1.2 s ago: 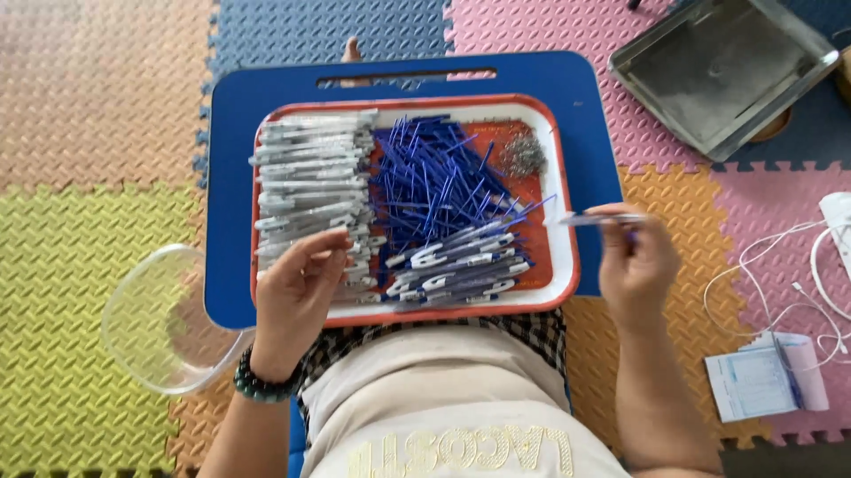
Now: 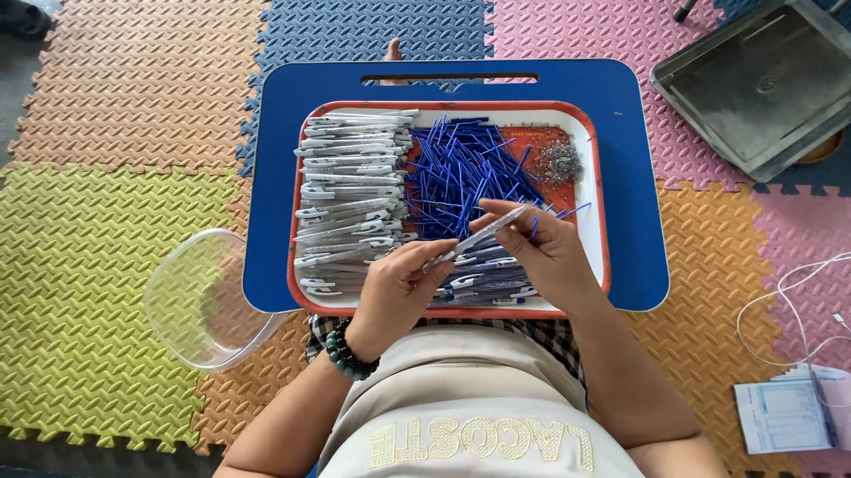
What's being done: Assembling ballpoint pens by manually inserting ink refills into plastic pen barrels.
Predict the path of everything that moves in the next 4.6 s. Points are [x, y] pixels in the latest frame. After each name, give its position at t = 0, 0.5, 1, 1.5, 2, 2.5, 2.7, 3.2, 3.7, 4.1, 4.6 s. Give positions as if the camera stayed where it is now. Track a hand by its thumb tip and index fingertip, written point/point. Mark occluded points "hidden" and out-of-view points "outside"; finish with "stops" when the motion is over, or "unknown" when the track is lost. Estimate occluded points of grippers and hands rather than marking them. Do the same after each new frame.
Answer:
white translucent pen barrel: [476, 238] [437, 230] [357, 171] hidden hidden hidden hidden hidden hidden hidden hidden
white translucent pen barrel: hidden hidden hidden [476, 245] [425, 252] [441, 277] [442, 278] [445, 279] [444, 276] [428, 273] [423, 280]
blue ink refill: [536, 226] [560, 218] [560, 208] [528, 232] [494, 256] [498, 243] [497, 252] [502, 272] [485, 295] hidden hidden
left hand: [448, 264]/[454, 240] [410, 249]/[420, 230] [329, 175]/[338, 168] [446, 256]/[447, 241] [417, 239]/[426, 229] [434, 262]/[449, 246] [434, 263]/[450, 248] [437, 264]/[451, 244] [438, 263]/[446, 242] [423, 256]/[434, 238] [421, 272]/[432, 255]
right hand: [499, 229]/[484, 207] [518, 216]/[509, 201] [536, 207]/[534, 200] [509, 248]/[510, 238] [479, 251]/[468, 261] [476, 253]/[477, 252] [465, 262]/[471, 257] [453, 270]/[468, 267] [449, 272]/[457, 275] [463, 234]/[483, 174] [459, 207]/[453, 213]

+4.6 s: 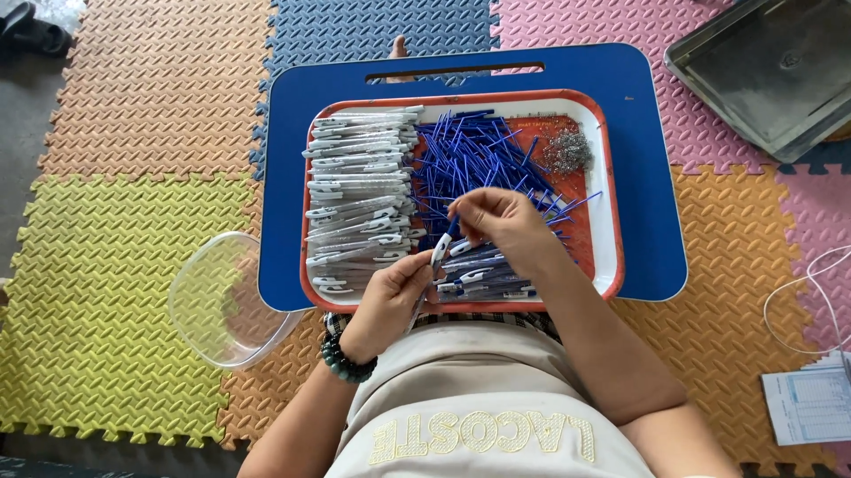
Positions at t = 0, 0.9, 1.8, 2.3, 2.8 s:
white translucent pen barrel: [429, 276] [412, 287] [378, 295] [364, 166] hidden
blue ink refill: [452, 228] [429, 270] [450, 241] [612, 136] [606, 136]
left hand: [427, 269]/[437, 251] [415, 263]/[427, 259] [387, 268]/[401, 265] [330, 163]/[329, 159] [367, 183]/[360, 167]
right hand: [461, 202]/[455, 208] [446, 239]/[431, 250] [469, 226]/[445, 223] [604, 130]/[599, 131] [595, 133]/[596, 138]

